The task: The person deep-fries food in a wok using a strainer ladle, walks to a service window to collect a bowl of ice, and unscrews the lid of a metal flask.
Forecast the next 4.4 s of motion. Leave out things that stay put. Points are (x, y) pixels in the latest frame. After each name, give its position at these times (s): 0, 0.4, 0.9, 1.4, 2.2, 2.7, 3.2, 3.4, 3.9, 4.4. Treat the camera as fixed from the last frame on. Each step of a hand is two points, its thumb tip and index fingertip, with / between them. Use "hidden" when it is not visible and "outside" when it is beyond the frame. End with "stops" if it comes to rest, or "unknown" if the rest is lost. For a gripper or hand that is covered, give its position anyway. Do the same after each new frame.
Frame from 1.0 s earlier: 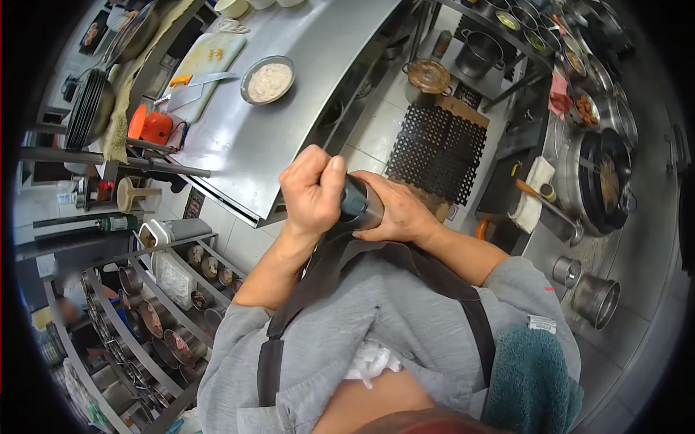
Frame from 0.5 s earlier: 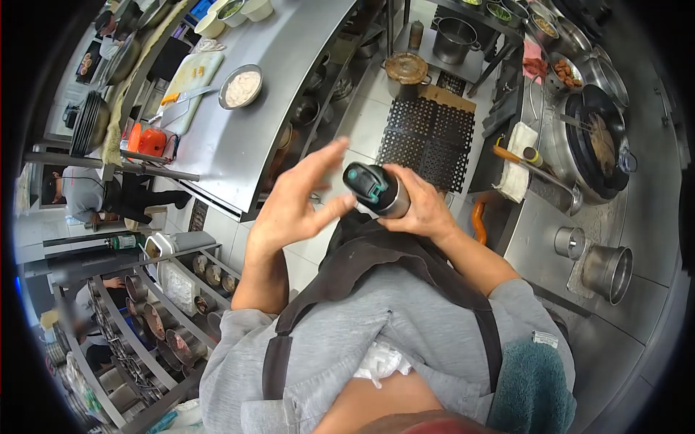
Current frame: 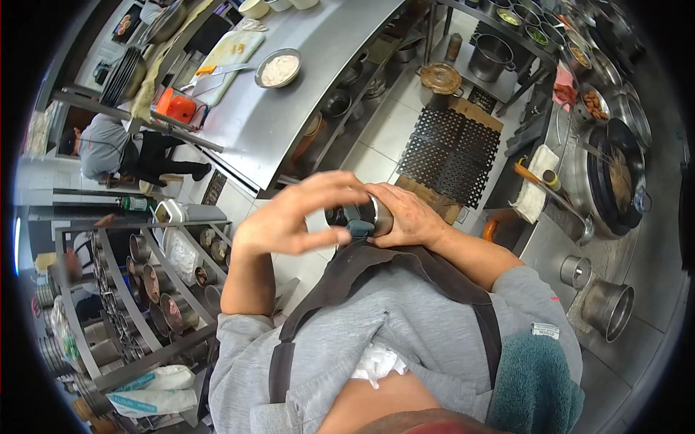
stainless steel flask: (376, 217) (370, 223) (362, 214) (277, 205) (150, 205) (130, 172) (117, 157) (120, 147) (112, 141) (96, 181)
black and teal flask lid: (354, 216) (341, 229) (259, 196) (202, 170) (153, 179) hidden hidden hidden hidden hidden
left hand: (345, 226)/(359, 190) (341, 217)/(344, 181) (309, 192)/(289, 176) (236, 162)/(225, 155) (177, 225)/(176, 221) (190, 240)/(192, 240) (165, 191)/(167, 194) (148, 174)/(150, 175) (151, 200)/(153, 202) (142, 219)/(144, 219)
right hand: (376, 239)/(365, 190) (372, 242)/(362, 194) (368, 235)/(363, 188) (280, 229)/(272, 184) (152, 219)/(149, 193) (131, 181)/(128, 163) (117, 166)/(117, 151) (119, 155)/(121, 141) (113, 146)/(111, 139) (97, 183)/(95, 180)

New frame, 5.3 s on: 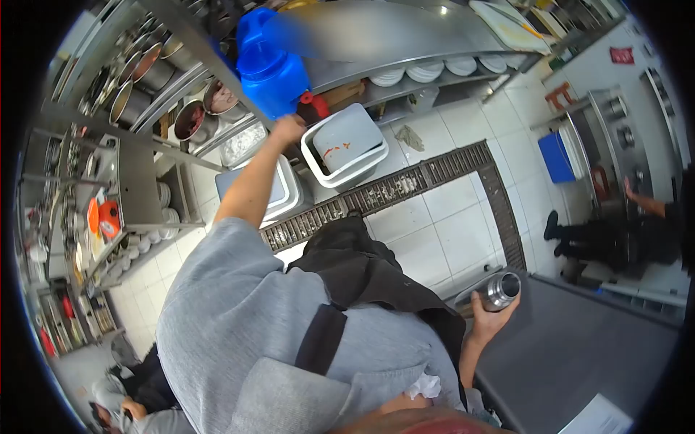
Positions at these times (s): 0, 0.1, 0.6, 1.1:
stainless steel flask: (495, 293) (504, 262) (447, 136) (497, 36)
left hand: (305, 132)/(305, 129) (283, 111)/(284, 109) (292, 132)/(292, 127) (332, 232)/(332, 234)
right hand: (473, 294)/(513, 282) (483, 266)/(523, 251) (434, 155)/(456, 113) (494, 50)/(495, 22)

